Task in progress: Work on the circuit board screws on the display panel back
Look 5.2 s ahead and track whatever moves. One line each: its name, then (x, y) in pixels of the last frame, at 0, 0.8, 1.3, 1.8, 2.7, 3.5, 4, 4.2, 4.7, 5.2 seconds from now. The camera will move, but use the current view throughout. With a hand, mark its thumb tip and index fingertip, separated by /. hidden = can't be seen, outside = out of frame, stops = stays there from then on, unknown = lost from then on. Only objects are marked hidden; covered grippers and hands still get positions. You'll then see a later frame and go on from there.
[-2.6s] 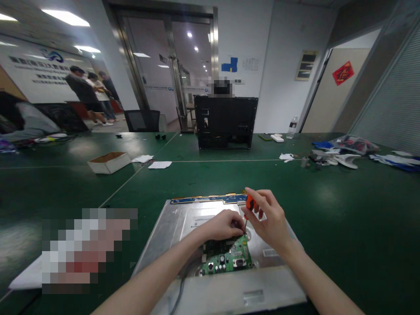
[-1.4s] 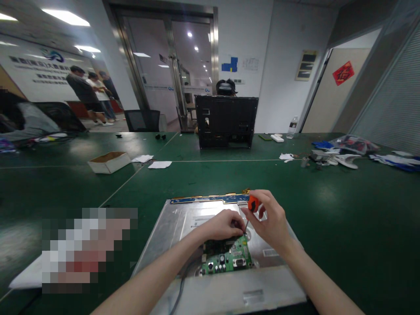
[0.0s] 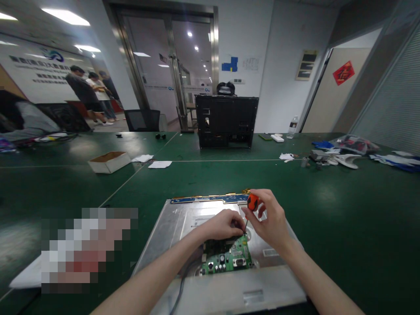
right hand: (247, 208)/(250, 194) (248, 210)/(252, 197) (251, 209)/(250, 195) (251, 207)/(251, 197) (245, 209)/(242, 205) (243, 206)/(248, 204) (246, 212)/(245, 203) (243, 208)/(247, 206) stops

